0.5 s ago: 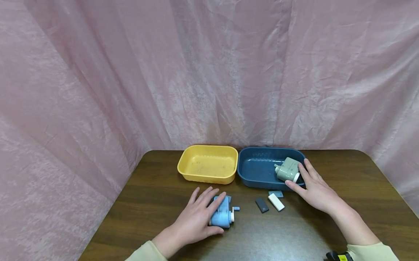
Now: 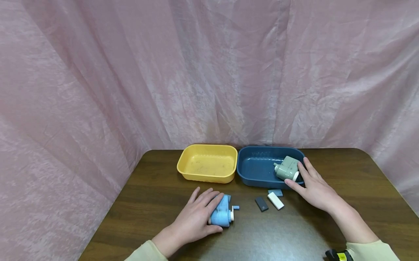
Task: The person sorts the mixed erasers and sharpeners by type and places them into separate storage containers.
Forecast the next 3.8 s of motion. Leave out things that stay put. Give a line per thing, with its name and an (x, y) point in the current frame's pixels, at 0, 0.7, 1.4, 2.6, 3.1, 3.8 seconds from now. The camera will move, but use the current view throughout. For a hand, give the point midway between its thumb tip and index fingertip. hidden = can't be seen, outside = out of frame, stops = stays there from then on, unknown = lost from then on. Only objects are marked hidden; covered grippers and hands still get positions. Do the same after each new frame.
light blue pencil sharpener: (222, 211) (222, 211) (222, 210) (228, 194) (235, 179) (243, 164)
left hand: (221, 210) (222, 211) (223, 209) (229, 193) (235, 179) (242, 163)

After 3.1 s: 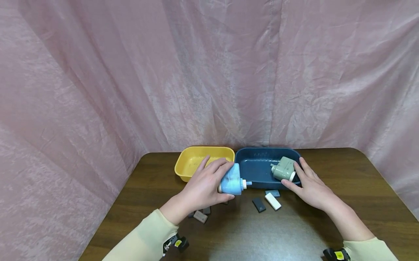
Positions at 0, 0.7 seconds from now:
light blue pencil sharpener: (231, 180) (239, 165)
left hand: (232, 180) (239, 164)

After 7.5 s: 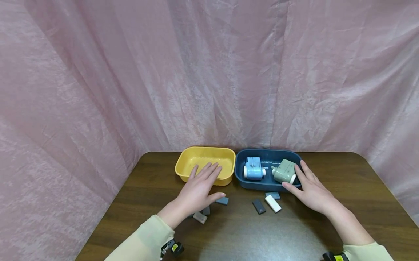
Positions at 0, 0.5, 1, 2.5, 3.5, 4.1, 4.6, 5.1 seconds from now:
blue-gray eraser: hidden hidden hidden (190, 210) (190, 210) (189, 210) (190, 206) (193, 197)
left hand: (221, 180) (214, 187) (205, 192) (190, 209) (188, 211) (188, 211) (188, 206) (191, 199)

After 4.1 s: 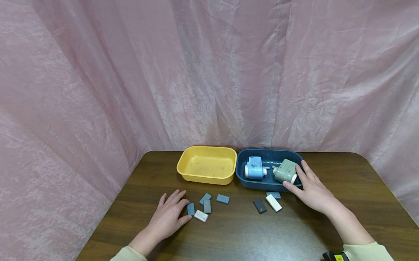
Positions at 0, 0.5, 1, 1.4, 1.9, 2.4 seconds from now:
blue-gray eraser: (191, 209) (191, 204) (195, 196) (200, 189) (206, 179) (210, 170)
left hand: (189, 209) (189, 204) (192, 197) (197, 189) (203, 180) (207, 171)

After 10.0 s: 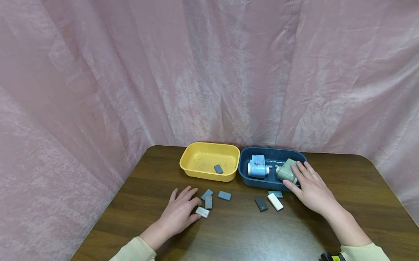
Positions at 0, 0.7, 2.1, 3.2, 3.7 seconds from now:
off-white eraser with printed marks: (202, 212) (203, 214) (205, 198) (208, 173) (210, 163)
left hand: (199, 211) (199, 213) (201, 199) (203, 176) (205, 165)

